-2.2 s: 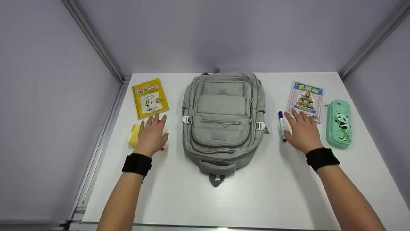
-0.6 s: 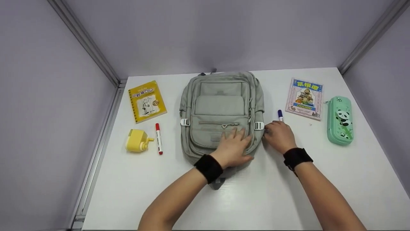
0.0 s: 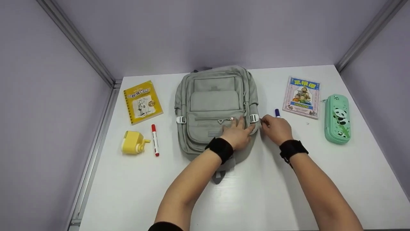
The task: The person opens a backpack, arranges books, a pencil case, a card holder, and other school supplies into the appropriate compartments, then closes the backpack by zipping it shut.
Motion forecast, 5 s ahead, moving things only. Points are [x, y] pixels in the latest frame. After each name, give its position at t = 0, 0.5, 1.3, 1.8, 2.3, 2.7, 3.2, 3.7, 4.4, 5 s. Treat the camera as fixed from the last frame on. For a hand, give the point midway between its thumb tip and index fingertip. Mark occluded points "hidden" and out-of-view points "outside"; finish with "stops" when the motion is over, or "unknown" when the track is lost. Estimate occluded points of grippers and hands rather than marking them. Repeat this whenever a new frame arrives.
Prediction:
right hand: [262, 122] [263, 124] [262, 132] [258, 137] [257, 136] [256, 134] stops

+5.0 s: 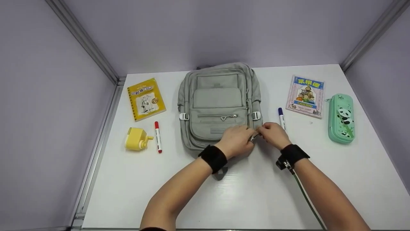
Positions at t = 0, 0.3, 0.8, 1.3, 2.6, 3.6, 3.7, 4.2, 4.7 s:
left hand: [250, 138] [245, 141] [233, 147] [221, 151] [217, 150] [219, 152] [218, 152] [206, 152] [194, 150]
right hand: [259, 130] [260, 131] [260, 130] [260, 130] [247, 129] [227, 150] [226, 151] [227, 150] [230, 147]

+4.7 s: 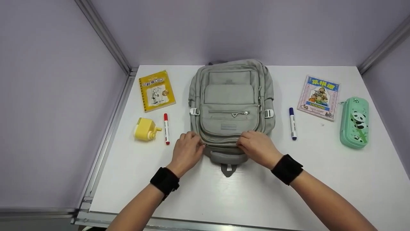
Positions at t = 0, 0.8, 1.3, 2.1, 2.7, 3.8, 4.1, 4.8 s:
left hand: [203, 145] [194, 142] [191, 137] [188, 126] [187, 117] [186, 108] [188, 110] [230, 128]
right hand: [239, 144] [236, 142] [238, 142] [243, 135] [245, 133] [248, 132] [249, 128] [246, 124]

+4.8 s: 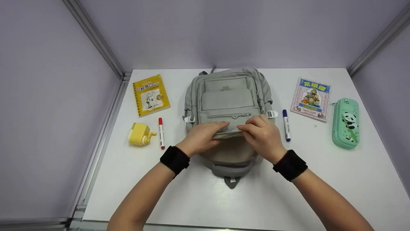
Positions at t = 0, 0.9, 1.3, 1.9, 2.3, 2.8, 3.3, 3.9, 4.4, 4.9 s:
pink book with blue title band: [311, 99] [311, 99] [312, 98] [305, 103] [302, 108] [304, 108] [305, 108] [308, 95] [296, 108] [300, 128]
left hand: [226, 132] [216, 117] [214, 114] [217, 116] [216, 118] [217, 118] [216, 117] [217, 116] [219, 116] [219, 113]
right hand: [241, 127] [304, 109] [305, 111] [302, 119] [304, 120] [310, 122] [318, 117] [323, 103] [314, 113] [319, 128]

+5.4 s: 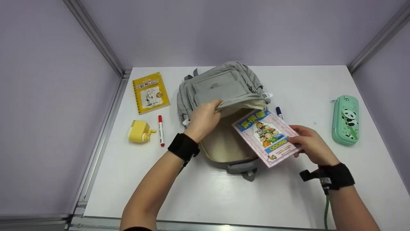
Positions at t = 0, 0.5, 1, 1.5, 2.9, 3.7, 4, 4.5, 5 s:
gray backpack: [223, 114] [225, 115] [225, 114] [225, 116] [225, 120] stops
pink book with blue title band: [266, 135] [244, 126] [243, 124] [240, 123] [236, 135] stops
left hand: [221, 106] [226, 106] [223, 105] [225, 107] [222, 121] [191, 103] [170, 95] [153, 103] [163, 101]
right hand: [286, 132] [257, 121] [256, 117] [249, 113] [257, 120] [248, 124] stops

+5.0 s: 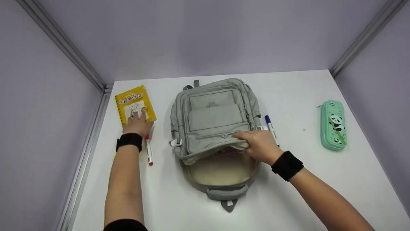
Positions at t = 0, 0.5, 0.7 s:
yellow book with cartoon cover: [135, 106] [142, 111] [147, 111]
left hand: [149, 117] [157, 123] [161, 124]

